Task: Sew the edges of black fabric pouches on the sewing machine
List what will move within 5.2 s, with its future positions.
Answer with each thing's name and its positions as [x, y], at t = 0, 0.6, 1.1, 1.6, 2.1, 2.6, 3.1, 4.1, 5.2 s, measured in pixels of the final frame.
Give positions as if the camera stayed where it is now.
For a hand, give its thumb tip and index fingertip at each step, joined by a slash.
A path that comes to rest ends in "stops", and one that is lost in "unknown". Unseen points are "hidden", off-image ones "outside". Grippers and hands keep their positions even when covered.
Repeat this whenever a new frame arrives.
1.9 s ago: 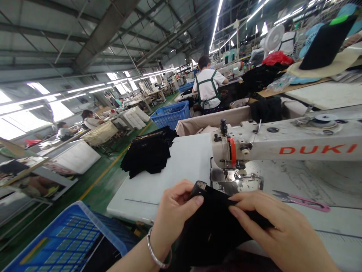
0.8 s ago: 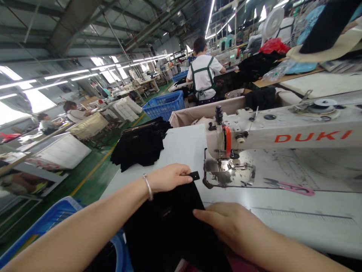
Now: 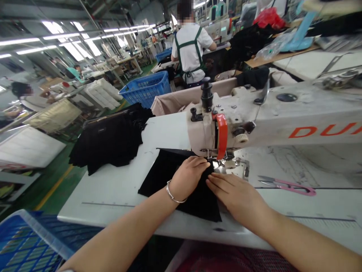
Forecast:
black fabric pouch: [178, 184] [178, 185] [178, 183] [179, 184] [181, 181] [182, 181] [182, 181] [180, 180] [181, 171]
left hand: [206, 171]/[212, 166] [205, 173]/[212, 167] [205, 171]/[213, 167] [210, 182]/[214, 169] [203, 207]/[214, 195] [194, 201]/[205, 192] [194, 200]/[204, 192] [207, 212]/[221, 190] [209, 207]/[218, 204]
right hand: [219, 193]/[206, 183] [220, 192]/[207, 184] [220, 192]/[208, 183] [235, 196]/[213, 186] [228, 183]/[232, 183] [224, 226]/[223, 217] [225, 223]/[218, 216] [229, 227]/[218, 224] [226, 216]/[219, 216]

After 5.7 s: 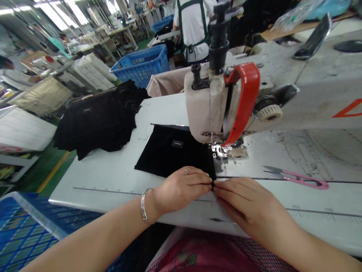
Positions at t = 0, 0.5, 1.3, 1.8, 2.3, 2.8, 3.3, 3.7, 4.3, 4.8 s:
black fabric pouch: [176, 153] [174, 137] [173, 126] [166, 187] [192, 214] [190, 205] [184, 192] [186, 195] [187, 194] [190, 195]
left hand: [207, 192]/[213, 191] [205, 164]/[211, 164] [203, 146]/[207, 148] [199, 159]/[202, 146] [207, 167]/[216, 162] [208, 171]/[213, 158] [166, 215]/[176, 204] [187, 243]/[210, 221] [210, 266]/[225, 263] [152, 224]/[148, 217]
right hand: [224, 200]/[212, 192] [219, 176]/[212, 166] [226, 163]/[223, 161] [230, 161]/[231, 157] [223, 174]/[215, 169] [222, 174]/[216, 169] [236, 219]/[228, 193] [217, 238]/[224, 244] [227, 264]/[229, 271] [211, 255]/[212, 258]

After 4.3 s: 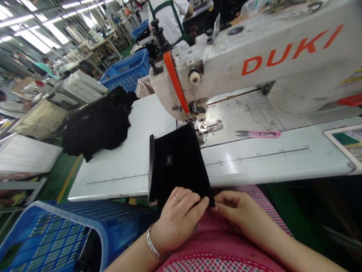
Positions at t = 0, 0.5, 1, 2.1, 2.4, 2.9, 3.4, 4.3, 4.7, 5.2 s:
black fabric pouch: [178, 165] [182, 166] [180, 167] [176, 167] [175, 157] [173, 140] [171, 128] [167, 115] [166, 114] [161, 116]
left hand: [200, 208]/[210, 203] [154, 191]/[152, 190] [198, 215]/[207, 206] [199, 200]/[210, 190] [198, 195]/[206, 184] [193, 172]/[202, 169] [192, 153]/[198, 151] [187, 130]/[193, 131] [187, 131]/[192, 132] [181, 129]/[188, 129]
right hand: [212, 205]/[216, 212] [201, 202]/[204, 208] [212, 203]/[213, 211] [223, 208]/[210, 205] [215, 193]/[203, 192] [210, 172]/[200, 170] [207, 154]/[198, 149] [204, 140]/[198, 138] [203, 141]/[198, 139] [207, 134]/[205, 133]

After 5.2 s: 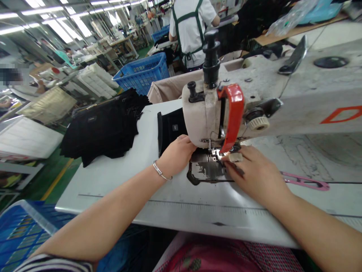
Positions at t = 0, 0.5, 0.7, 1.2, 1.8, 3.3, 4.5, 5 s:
black fabric pouch: [174, 131] [194, 213] [190, 206] [183, 195] [181, 189] [175, 134] [176, 144] [175, 140]
left hand: [196, 150]/[203, 151] [203, 177]/[218, 168] [199, 176]/[215, 168] [203, 178]/[213, 168] [218, 230]/[226, 208] [201, 162]/[204, 160] [211, 165]/[213, 165] [210, 157]/[210, 158]
right hand: [228, 164]/[224, 160] [228, 160]/[227, 156] [227, 172]/[222, 170] [231, 193]/[222, 198] [241, 206]/[239, 218] [229, 162]/[235, 167] [221, 171]/[217, 165] [223, 164]/[217, 158]

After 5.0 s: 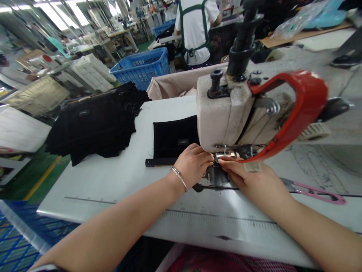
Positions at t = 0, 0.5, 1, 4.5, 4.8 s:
black fabric pouch: [93, 121] [93, 121] [93, 121] [72, 120] [119, 200]
left hand: [214, 161]/[214, 162] [213, 160]/[214, 162] [211, 160]/[213, 160] [57, 99]/[61, 96] [149, 190]/[152, 172]

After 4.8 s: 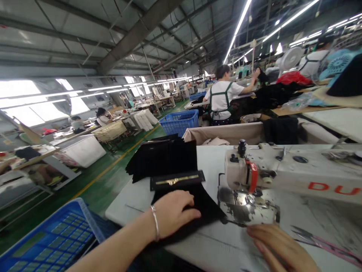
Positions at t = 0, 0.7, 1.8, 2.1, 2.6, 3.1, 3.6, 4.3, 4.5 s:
black fabric pouch: [184, 202] [210, 249] outside outside outside [206, 243] [214, 216] [213, 209] [212, 209]
left hand: [194, 206]/[194, 195] [216, 223]/[218, 212] [210, 246]/[208, 243] [213, 245]/[209, 237] [214, 230]/[207, 227] [219, 202]/[217, 201] [233, 207]/[238, 201] stops
right hand: [253, 253]/[242, 232] [240, 242]/[238, 240] [249, 271]/[240, 263] [242, 257]/[235, 257] [239, 252]/[239, 263] [226, 230]/[218, 224] [248, 221]/[237, 213] stops

